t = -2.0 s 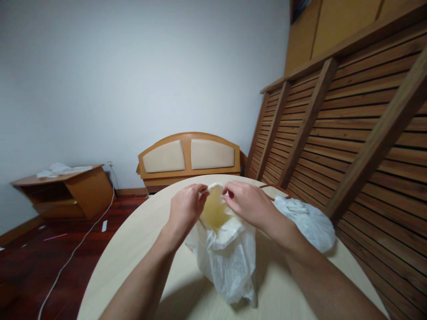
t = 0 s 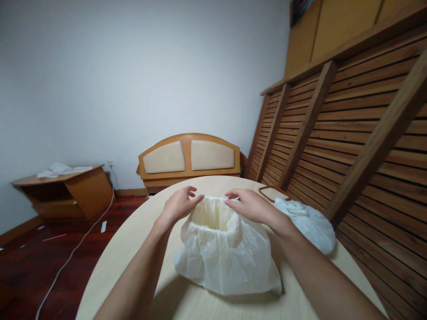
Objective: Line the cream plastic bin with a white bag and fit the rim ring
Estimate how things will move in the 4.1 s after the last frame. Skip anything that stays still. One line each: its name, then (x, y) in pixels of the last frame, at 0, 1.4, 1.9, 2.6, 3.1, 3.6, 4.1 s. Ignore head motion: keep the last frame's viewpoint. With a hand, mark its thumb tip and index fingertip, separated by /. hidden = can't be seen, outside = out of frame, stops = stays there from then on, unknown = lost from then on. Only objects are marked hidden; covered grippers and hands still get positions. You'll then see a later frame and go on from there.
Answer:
white plastic liner bag: (225, 254) (226, 267) (225, 269) (227, 269) (224, 264) (221, 253) (221, 255)
cream plastic bin: (211, 224) (211, 236) (209, 228) stops
brown rim ring: (274, 193) (274, 193) (274, 193) (274, 193) (274, 193) (268, 190) (255, 194)
left hand: (205, 197)/(199, 195) (216, 208)/(213, 211) (215, 210)/(212, 210) (214, 208)/(212, 211) (207, 206)/(208, 209) (206, 203)/(207, 204) (207, 204)/(207, 202)
right hand: (225, 200)/(224, 197) (224, 207)/(223, 211) (221, 207)/(220, 211) (220, 208)/(219, 213) (234, 189)/(235, 195) (257, 199)/(260, 194) (253, 198)/(252, 200)

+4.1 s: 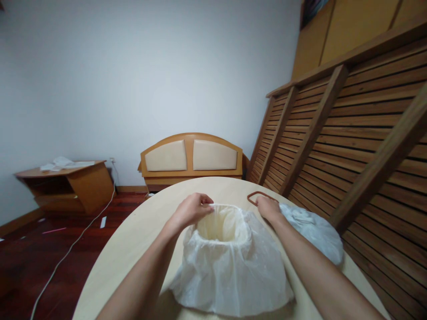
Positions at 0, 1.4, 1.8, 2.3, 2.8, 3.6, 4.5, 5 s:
white plastic liner bag: (230, 267) (234, 273) (234, 273) (234, 275) (234, 274) (236, 274) stops
cream plastic bin: (219, 234) (219, 234) (219, 234) (223, 235) (225, 236) (229, 235) (229, 235) (230, 232)
brown rim ring: (262, 199) (228, 214) (225, 220) (226, 226) (227, 227) (231, 226) stops
left hand: (213, 208)/(212, 205) (207, 190)/(207, 192) (208, 196)/(208, 199) (219, 234)/(219, 194) (213, 253)/(218, 196) (216, 249)/(222, 197) (217, 250)/(225, 198) (221, 249)/(223, 196)
right hand: (258, 203)/(257, 204) (236, 248)/(225, 186) (230, 246)/(220, 193) (230, 250)/(216, 199) (233, 250)/(215, 201) (255, 258)/(228, 201) (236, 251)/(224, 200) (239, 250)/(221, 202)

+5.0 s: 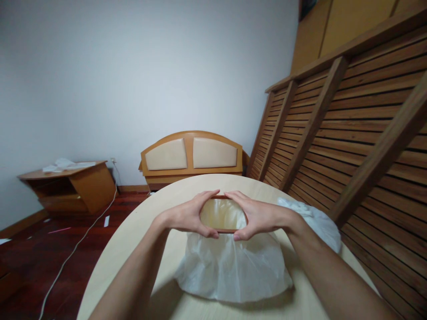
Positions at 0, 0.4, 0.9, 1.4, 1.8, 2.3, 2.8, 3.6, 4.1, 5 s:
cream plastic bin: (222, 223) (224, 222) (223, 223) (224, 220) (221, 219) (223, 218) (217, 218) stops
left hand: (216, 240)/(219, 191) (218, 241)/(219, 190) (217, 241)/(219, 191) (221, 237)/(219, 188) (219, 240)/(217, 184) (219, 240)/(211, 186) (220, 236)/(208, 190) (220, 240)/(216, 192) stops
right hand: (234, 242)/(217, 197) (235, 243)/(218, 197) (235, 247)/(218, 197) (229, 242)/(221, 194) (223, 238)/(216, 195) (223, 238)/(214, 197) (211, 236)/(205, 197) (211, 236)/(204, 196) (210, 236)/(203, 198) (210, 235)/(206, 200)

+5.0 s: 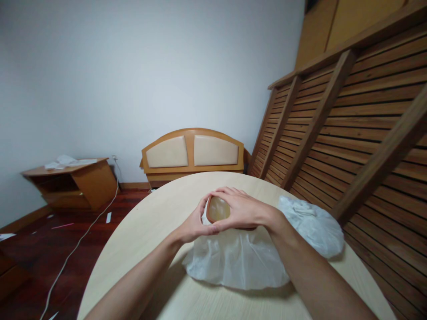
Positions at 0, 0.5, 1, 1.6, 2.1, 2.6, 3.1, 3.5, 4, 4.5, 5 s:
white plastic liner bag: (235, 255) (235, 256) (240, 255) (237, 254) (239, 253) (234, 245) (231, 239) (225, 230) (215, 216) (222, 226) (233, 243)
cream plastic bin: (220, 215) (219, 216) (226, 216) (228, 218) (232, 218) (229, 214) (224, 210) (220, 203) (210, 197) (218, 202) (229, 212)
brown rim ring: (225, 210) (225, 210) (230, 209) (230, 209) (232, 209) (229, 204) (225, 202) (219, 195) (209, 188) (217, 194) (229, 203)
left hand: (221, 231)/(217, 192) (217, 237)/(212, 190) (217, 217)/(223, 195) (221, 225)/(224, 221) (221, 230)/(226, 223) (214, 224)/(223, 213) (211, 219)/(216, 215) (205, 211)/(211, 205) (196, 203)/(201, 196) (201, 208)/(208, 202) (212, 219)/(220, 213)
right hand: (212, 233)/(207, 197) (213, 236)/(208, 194) (224, 238)/(220, 193) (229, 234)/(221, 191) (241, 233)/(237, 186) (240, 225)/(233, 196) (246, 215)/(237, 212) (244, 213)/(234, 201) (249, 220)/(249, 217) (246, 211)/(242, 199) (243, 225)/(240, 190)

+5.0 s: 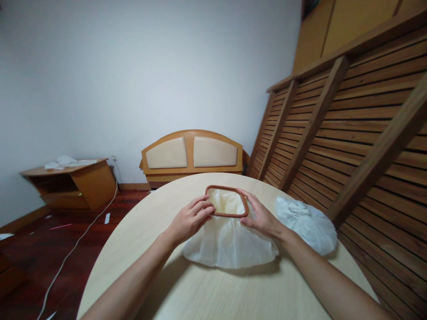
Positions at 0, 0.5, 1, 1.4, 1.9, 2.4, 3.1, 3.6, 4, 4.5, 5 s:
white plastic liner bag: (229, 238) (229, 238) (226, 244) (226, 241) (220, 222) (222, 221) (221, 212) (221, 210) stops
cream plastic bin: (225, 211) (224, 210) (221, 214) (221, 211) (218, 198) (218, 199) (217, 194) stops
brown rim ring: (226, 202) (225, 201) (221, 206) (222, 203) (218, 192) (218, 191) (217, 186) stops
left hand: (209, 216)/(217, 210) (210, 219)/(215, 206) (207, 225)/(209, 194) (209, 220)/(209, 195) (206, 203)/(206, 192) (207, 212)/(213, 194) (206, 210)/(208, 189) (216, 239)/(219, 233) (206, 229)/(207, 230) (203, 224)/(207, 226) (211, 233)/(211, 236)
right hand: (238, 222)/(237, 189) (237, 220)/(235, 190) (235, 224)/(231, 193) (234, 219)/(231, 191) (236, 204)/(231, 189) (241, 218)/(240, 202) (250, 223)/(245, 221) (253, 221)/(249, 221) (258, 220)/(256, 223) (250, 227)/(249, 222) (254, 224)/(248, 226)

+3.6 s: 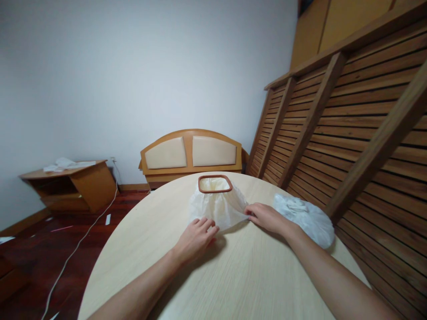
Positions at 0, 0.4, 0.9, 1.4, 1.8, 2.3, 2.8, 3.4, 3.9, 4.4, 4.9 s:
left hand: (214, 237)/(217, 231) (204, 228)/(205, 229) (201, 222)/(205, 224) (209, 231)/(209, 234) (205, 230)/(207, 233) (204, 229)/(205, 232) (200, 227)/(203, 228) (201, 231)/(204, 230) (207, 231)/(208, 227) (209, 232)/(216, 227) (216, 245)/(214, 244)
right hand: (250, 218)/(246, 218) (255, 217)/(253, 220) (248, 224)/(246, 220) (251, 221)/(245, 223) (249, 221)/(243, 222) (248, 223)/(246, 226) (257, 228)/(254, 228) (235, 230)/(233, 225) (227, 227)/(226, 228) (231, 227)/(228, 230) (240, 235)/(238, 238)

